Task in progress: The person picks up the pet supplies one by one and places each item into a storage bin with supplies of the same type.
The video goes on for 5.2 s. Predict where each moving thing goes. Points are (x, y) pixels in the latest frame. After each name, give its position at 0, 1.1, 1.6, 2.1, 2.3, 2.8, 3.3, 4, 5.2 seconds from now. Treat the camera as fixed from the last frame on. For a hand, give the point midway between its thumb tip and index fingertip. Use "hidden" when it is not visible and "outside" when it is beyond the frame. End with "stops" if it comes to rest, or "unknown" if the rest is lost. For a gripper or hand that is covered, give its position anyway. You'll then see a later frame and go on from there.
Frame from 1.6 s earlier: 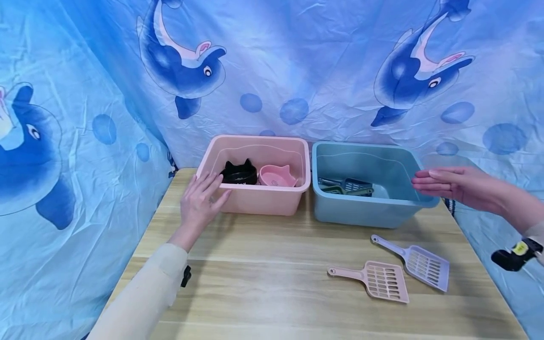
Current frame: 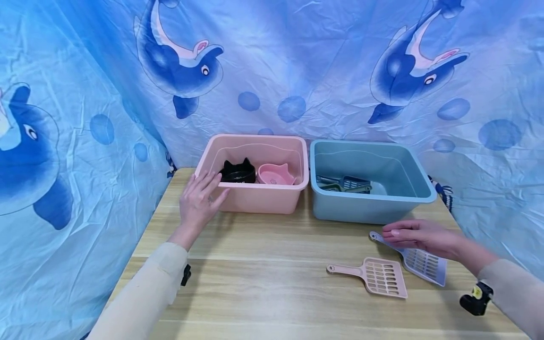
right hand: (389, 233) (358, 239) (342, 250) (337, 261) (337, 265) (338, 268) (343, 266) (352, 249) (357, 252)

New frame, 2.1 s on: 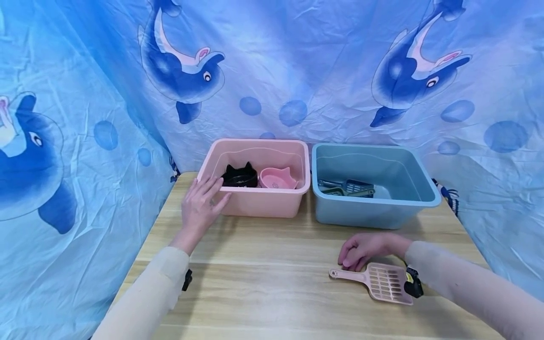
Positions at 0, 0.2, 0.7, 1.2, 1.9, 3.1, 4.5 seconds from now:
pink litter scoop: (379, 280) (379, 280) (379, 280) (380, 281) (380, 283) (380, 283) (369, 275)
right hand: (340, 266) (340, 270) (341, 272) (345, 271) (355, 254) (360, 257) (362, 242)

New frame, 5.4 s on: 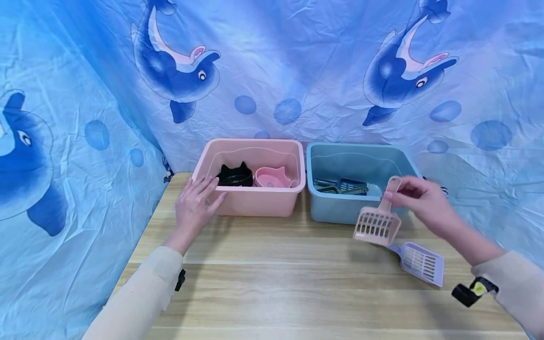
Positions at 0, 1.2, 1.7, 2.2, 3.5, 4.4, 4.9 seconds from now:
pink litter scoop: (380, 218) (341, 188) stops
right hand: (385, 195) (345, 158) (362, 163) (401, 197) (381, 240) (376, 248) (375, 247)

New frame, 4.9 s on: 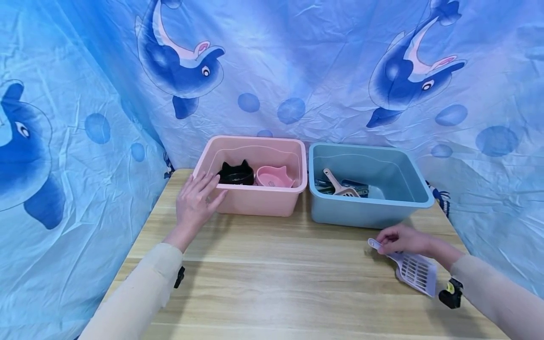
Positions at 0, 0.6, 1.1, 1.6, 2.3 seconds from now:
lavender litter scoop: (409, 266) (389, 259) (389, 191) (379, 157) (369, 185)
right hand: (375, 250) (378, 234) (394, 161) (379, 128) (370, 156)

